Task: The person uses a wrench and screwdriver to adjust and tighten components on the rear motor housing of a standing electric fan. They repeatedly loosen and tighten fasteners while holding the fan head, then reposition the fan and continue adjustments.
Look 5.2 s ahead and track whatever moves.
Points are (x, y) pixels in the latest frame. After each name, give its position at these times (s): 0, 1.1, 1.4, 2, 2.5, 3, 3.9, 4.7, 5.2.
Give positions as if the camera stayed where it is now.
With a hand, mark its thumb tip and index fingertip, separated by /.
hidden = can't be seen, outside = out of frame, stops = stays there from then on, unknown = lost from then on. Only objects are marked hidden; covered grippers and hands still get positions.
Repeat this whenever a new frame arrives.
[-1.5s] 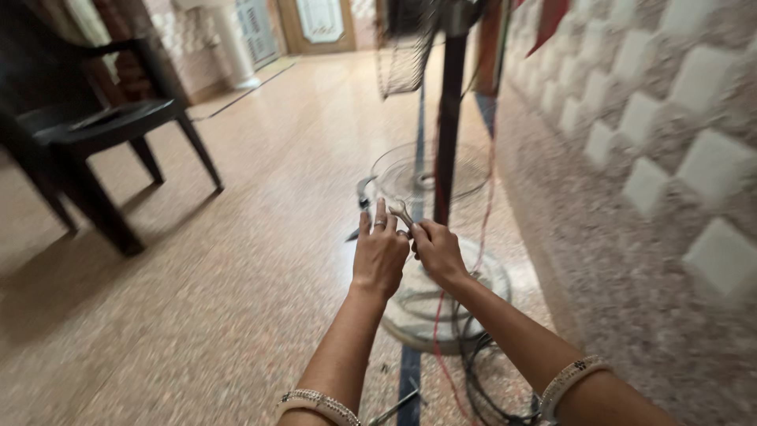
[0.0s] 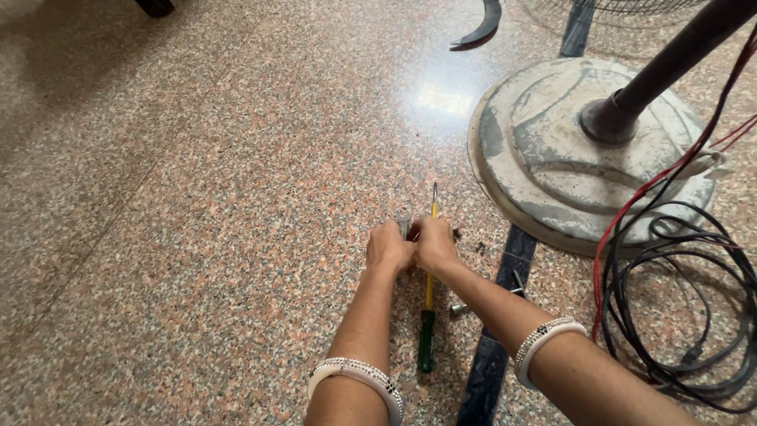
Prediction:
left hand: (419, 249)/(401, 245) (462, 207)/(454, 197) (561, 146)/(562, 127) unknown
right hand: (412, 242)/(413, 238) (472, 204)/(467, 203) (580, 151)/(574, 133) unknown

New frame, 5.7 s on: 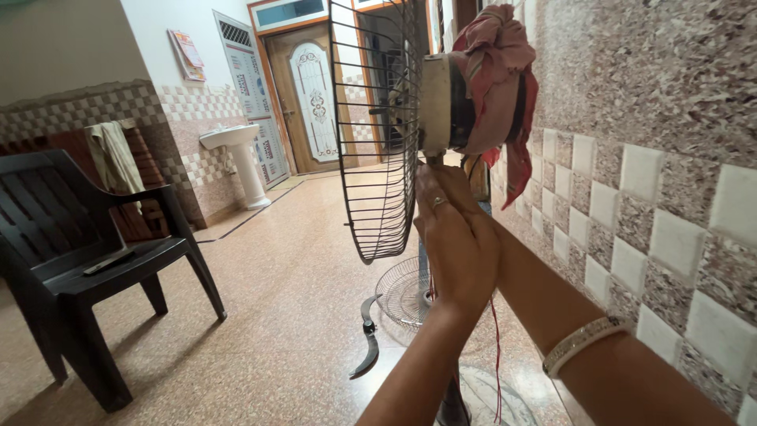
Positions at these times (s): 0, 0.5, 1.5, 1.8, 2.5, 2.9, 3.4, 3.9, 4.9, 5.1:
black wire rear fan guard: (378, 124) (375, 125) (388, 128) (365, 132) (374, 134) stops
left hand: (468, 210)/(423, 170) (488, 208)/(416, 179) (493, 209)/(428, 176) (478, 211)/(405, 183) (485, 215)/(411, 187) (486, 198)/(416, 176) (472, 201)/(423, 179) (477, 198)/(445, 194) (484, 181)/(428, 171) (485, 181)/(444, 178)
right hand: (421, 170)/(415, 175) (417, 165)/(419, 177) (415, 193)/(409, 200) (420, 191)/(413, 195) (420, 186)/(415, 181) (425, 170)/(423, 160) (420, 157)/(424, 147) (417, 157)/(419, 152) (424, 160)/(423, 156) (424, 159)/(423, 155)

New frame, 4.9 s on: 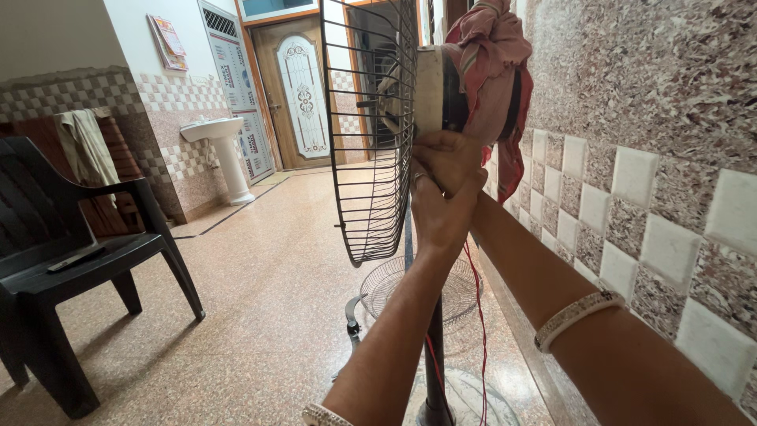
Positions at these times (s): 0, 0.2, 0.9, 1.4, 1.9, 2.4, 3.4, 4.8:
left hand: (481, 171)/(420, 160) (481, 171)/(437, 168) (478, 166)/(434, 163) (480, 164)/(439, 161) (481, 167)/(428, 162) (480, 163)/(428, 161) (481, 161)/(442, 169) (485, 167)/(432, 167)

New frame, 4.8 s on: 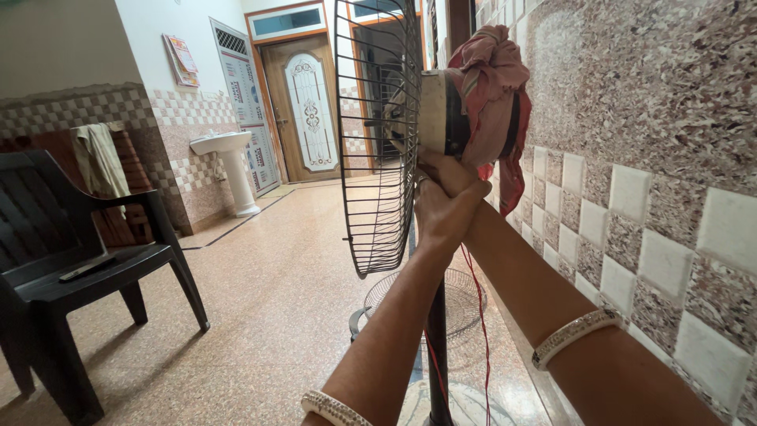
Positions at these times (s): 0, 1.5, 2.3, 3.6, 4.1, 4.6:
black wire rear fan guard: (378, 133) (382, 131) (379, 124) (362, 116) stops
left hand: (487, 185)/(437, 184) (485, 185)/(439, 188) (483, 185)/(437, 187) (481, 171)/(440, 167) (433, 172)/(446, 173) (433, 174)/(446, 175)

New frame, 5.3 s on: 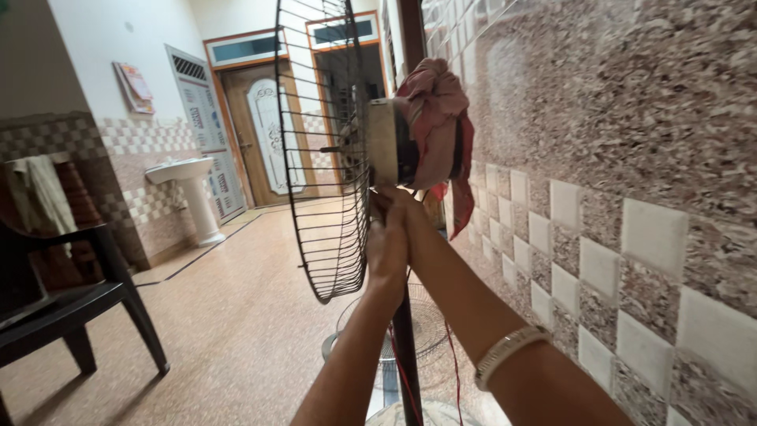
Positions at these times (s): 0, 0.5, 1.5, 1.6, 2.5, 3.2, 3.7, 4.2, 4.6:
silver open-end wrench: hidden hidden outside outside outside outside outside outside (403, 323)
black wire rear fan guard: (325, 148) (332, 177) stops
left hand: (395, 204)/(390, 217) (418, 278)/(405, 280) outside outside outside outside outside outside (397, 313)/(399, 306)
right hand: (396, 191)/(379, 188) (405, 248)/(394, 248) outside outside outside outside outside outside (418, 323)/(410, 305)

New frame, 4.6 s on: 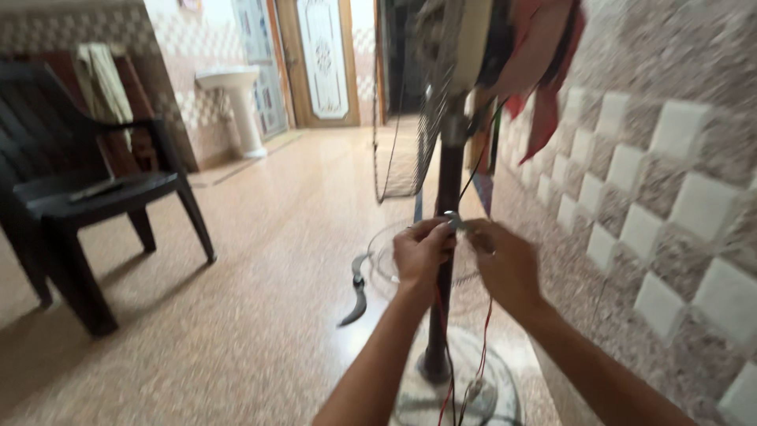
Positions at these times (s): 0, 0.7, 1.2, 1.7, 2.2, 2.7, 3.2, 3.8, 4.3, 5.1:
silver open-end wrench: (461, 226) (472, 67) (468, 71) (467, 73) (479, 94) (483, 72) (473, 72) (472, 74) (471, 79) (477, 67)
left hand: (447, 225)/(449, 221) (490, 122)/(455, 87) (487, 122)/(474, 105) (489, 113)/(474, 93) (474, 123)/(473, 100) (491, 96)/(470, 74) (467, 91)/(470, 86) (472, 91)/(475, 88) (483, 96)/(475, 87) (482, 82)/(476, 83)
right hand: (472, 234)/(466, 216) (489, 72)/(475, 69) (483, 79)/(468, 75) (476, 74)/(465, 78) (479, 107)/(472, 96) (492, 89)/(482, 74) (474, 83)/(474, 74) (474, 82)/(466, 69) (477, 103)/(467, 87) (476, 90)/(473, 72)

